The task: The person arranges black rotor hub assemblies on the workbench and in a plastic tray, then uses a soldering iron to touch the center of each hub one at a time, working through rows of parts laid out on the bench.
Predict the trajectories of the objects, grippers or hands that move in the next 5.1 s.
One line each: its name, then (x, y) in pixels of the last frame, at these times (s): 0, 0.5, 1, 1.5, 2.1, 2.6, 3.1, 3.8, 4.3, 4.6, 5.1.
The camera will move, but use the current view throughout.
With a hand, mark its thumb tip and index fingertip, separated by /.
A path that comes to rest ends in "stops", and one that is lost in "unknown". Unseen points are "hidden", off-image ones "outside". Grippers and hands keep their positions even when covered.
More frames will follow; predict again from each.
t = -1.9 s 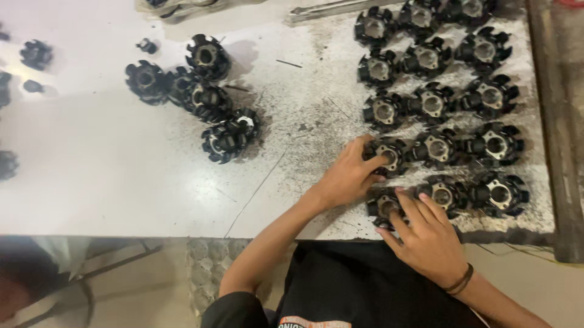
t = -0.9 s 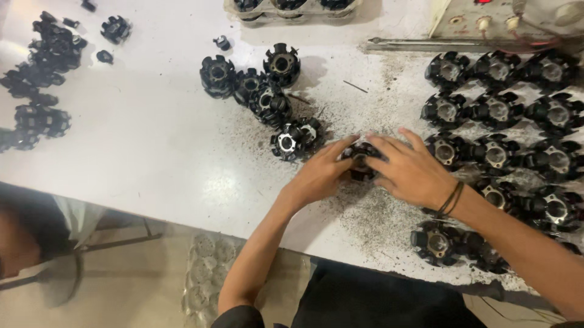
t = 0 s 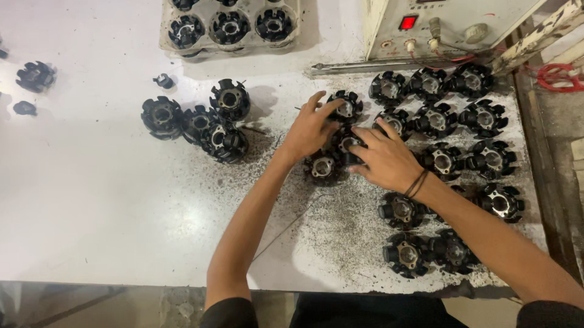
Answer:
black rotor hub: (344, 108) (341, 87) (346, 90) stops
black rotor hub: (351, 146) (349, 118) (352, 125) stops
black rotor hub: (322, 168) (322, 168) (322, 168) (349, 175) (357, 168) stops
black rotor hub: (224, 141) (224, 141) (224, 141) (224, 141) (225, 134) (234, 160) (356, 219) (357, 209) stops
black rotor hub: hidden hidden hidden hidden hidden hidden (235, 165) (356, 261) (364, 254) stops
black rotor hub: hidden hidden hidden hidden hidden hidden hidden (244, 173) (244, 173) (268, 177) (307, 99)
black rotor hub: (199, 125) (199, 125) (199, 125) (199, 125) (199, 125) (199, 125) (199, 125) (199, 125) (199, 125) (199, 125) (285, 143)
left hand: (334, 127)/(339, 104) (334, 101)/(339, 89) (328, 142)/(329, 108) (345, 156)/(339, 139) (252, 130)/(225, 125) (256, 169)/(239, 161) (277, 177)/(251, 166) (353, 287)/(357, 264) (318, 204)/(310, 182) (274, 196)/(272, 175) (299, 161)/(285, 151)
right hand: (353, 172)/(353, 150) (328, 134)/(351, 120) (349, 150)/(357, 133) (354, 189)/(356, 170) (355, 194)/(364, 168) (355, 192)/(363, 176) (356, 247)/(362, 222) (369, 239)/(365, 218) (359, 281)/(367, 254) (312, 202)/(303, 180) (307, 121)/(315, 104)

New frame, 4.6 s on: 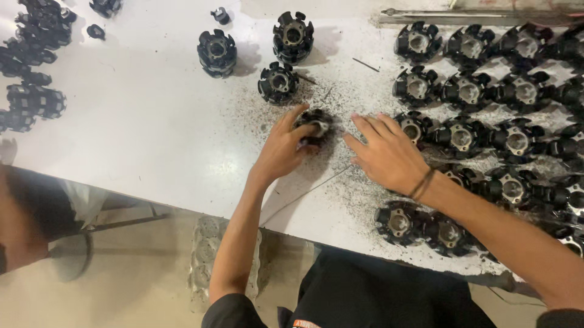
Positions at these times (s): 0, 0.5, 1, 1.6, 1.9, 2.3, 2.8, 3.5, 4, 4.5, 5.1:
black rotor hub: (313, 128) (370, 49) (372, 41) stops
black rotor hub: (278, 83) (340, 95) (368, 88) (369, 84) stops
black rotor hub: hidden (277, 85) (277, 85) (314, 112) (363, 125) (363, 126) (366, 125) (366, 125) (366, 125) (362, 130) (363, 130)
black rotor hub: (293, 35) (293, 35) (293, 35) (293, 35) (293, 35) (287, 69) (343, 159) (354, 166) (353, 171) (356, 177) (355, 176)
black rotor hub: hidden hidden hidden hidden hidden hidden (286, 82) (347, 215) stops
left hand: (315, 149)/(316, 128) (348, 117)/(335, 104) (374, 63)/(374, 45) (334, 127)/(316, 120) (317, 66)/(303, 46) (307, 92)/(285, 74) (319, 135)/(308, 114) (363, 239)/(348, 213) (358, 242)/(348, 218) (350, 175)/(348, 165) (404, 93)/(395, 47)
right hand: (354, 161)/(349, 137) (363, 75)/(376, 57) (355, 112)/(373, 97) (367, 110)/(376, 91) (359, 150)/(367, 129) (353, 156)/(371, 137) (356, 186)/(355, 160) (370, 195)/(370, 178) (369, 192)/(363, 178) (369, 144)/(369, 138) (404, 115)/(411, 78)

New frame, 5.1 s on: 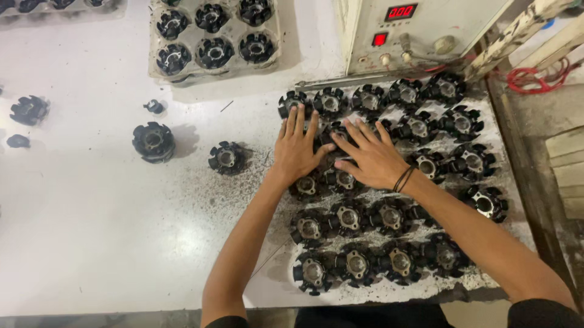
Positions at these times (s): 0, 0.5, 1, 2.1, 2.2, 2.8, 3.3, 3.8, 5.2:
black rotor hub: (226, 158) (243, 162) (245, 147) hidden hidden hidden hidden hidden (260, 120)
black rotor hub: (153, 140) (153, 140) (167, 150) (266, 150) (266, 150) hidden hidden hidden (267, 153)
black rotor hub: hidden hidden hidden (179, 155) (215, 166) (271, 184) (271, 182) (269, 185) (269, 188)
black rotor hub: hidden hidden hidden hidden (176, 161) (194, 179) (267, 225) stops
left hand: (333, 144)/(315, 110) (238, 157)/(217, 126) (189, 162)/(158, 132) (202, 158)/(184, 157) (239, 175)/(225, 175) (216, 183)/(199, 180) (282, 244)/(270, 223) (277, 250)/(269, 226) (173, 151)/(140, 140)
right hand: (338, 163)/(334, 131) (257, 179)/(246, 151) (259, 162)/(253, 149) (278, 172)/(276, 152) (277, 168)/(279, 150) (281, 207)/(281, 187) (287, 202)/(282, 187) (278, 210)/(268, 191) (295, 137)/(289, 111)

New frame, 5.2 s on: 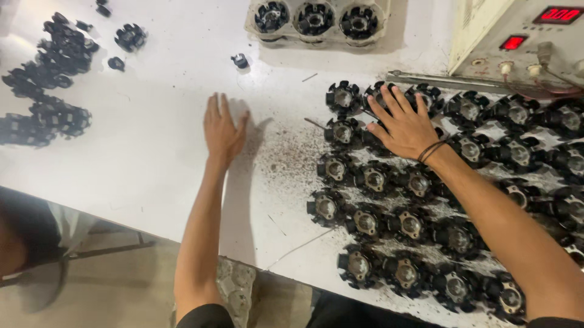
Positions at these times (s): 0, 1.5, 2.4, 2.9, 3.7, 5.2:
black rotor hub: (130, 36) (242, 181) (314, 254) stops
thin solder wire: (300, 246) (300, 246) (289, 258) (221, 296) outside hidden
left hand: (248, 109)/(221, 91) (256, 193)/(245, 189) (277, 276)/(277, 269) (216, 307)/(215, 300) outside outside
right hand: (372, 127)/(373, 99) (368, 144)/(366, 113) (313, 282)/(301, 234) (296, 318)/(274, 311) outside outside

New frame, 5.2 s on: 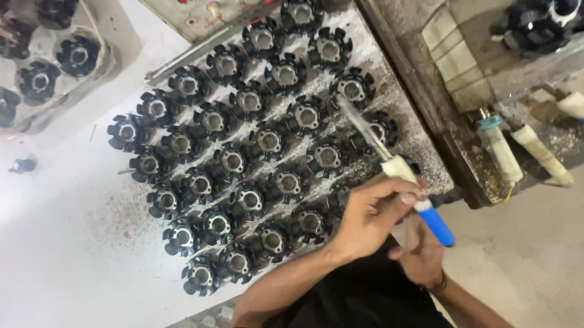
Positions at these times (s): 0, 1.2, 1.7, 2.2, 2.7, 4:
thin solder wire: hidden (314, 232) hidden hidden hidden (272, 199)
blue and white soldering iron: (404, 178) (495, 248) (493, 205) (478, 186) (479, 153) (438, 90)
left hand: (408, 202)/(418, 198) (383, 205)/(386, 194) (346, 159)/(356, 147) (356, 162)/(361, 151) (341, 168)/(353, 154) (303, 78)/(311, 71)
right hand: (382, 243)/(404, 198) (460, 234)/(466, 216) (476, 196)/(481, 186) (446, 175)/(455, 162) (452, 143)/(454, 136) (414, 79)/(413, 74)

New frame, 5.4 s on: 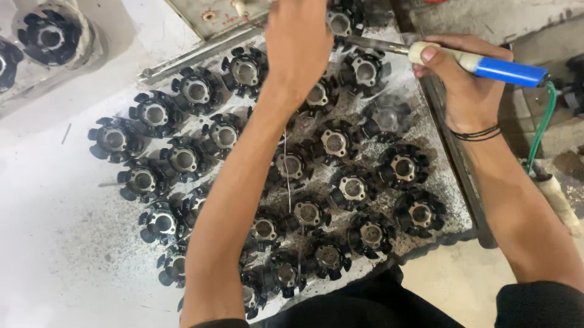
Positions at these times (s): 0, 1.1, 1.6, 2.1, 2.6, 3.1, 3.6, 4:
thin solder wire: (287, 173) (295, 180) (280, 191) (265, 204) (266, 205) (273, 200) (263, 220) (271, 234)
blue and white soldering iron: (456, 59) (437, 25) (451, 35) (386, 56) (383, 53) (377, 25) (414, 97) (419, 114)
left hand: (323, 16)/outside (320, 46)/(326, 42) (272, 52)/(277, 47) (268, 66)/(275, 57) (272, 71)/(278, 61) (282, 66)/(284, 53) (267, 102)/(275, 82) (297, 115)/(301, 105)
right hand: (433, 57)/(431, 45) (400, 22)/(403, 15) (418, 18)/(415, 12) (358, 55)/(358, 46) (355, 55)/(355, 45) (344, 31)/(348, 29) (387, 88)/(385, 79) (386, 112)/(387, 102)

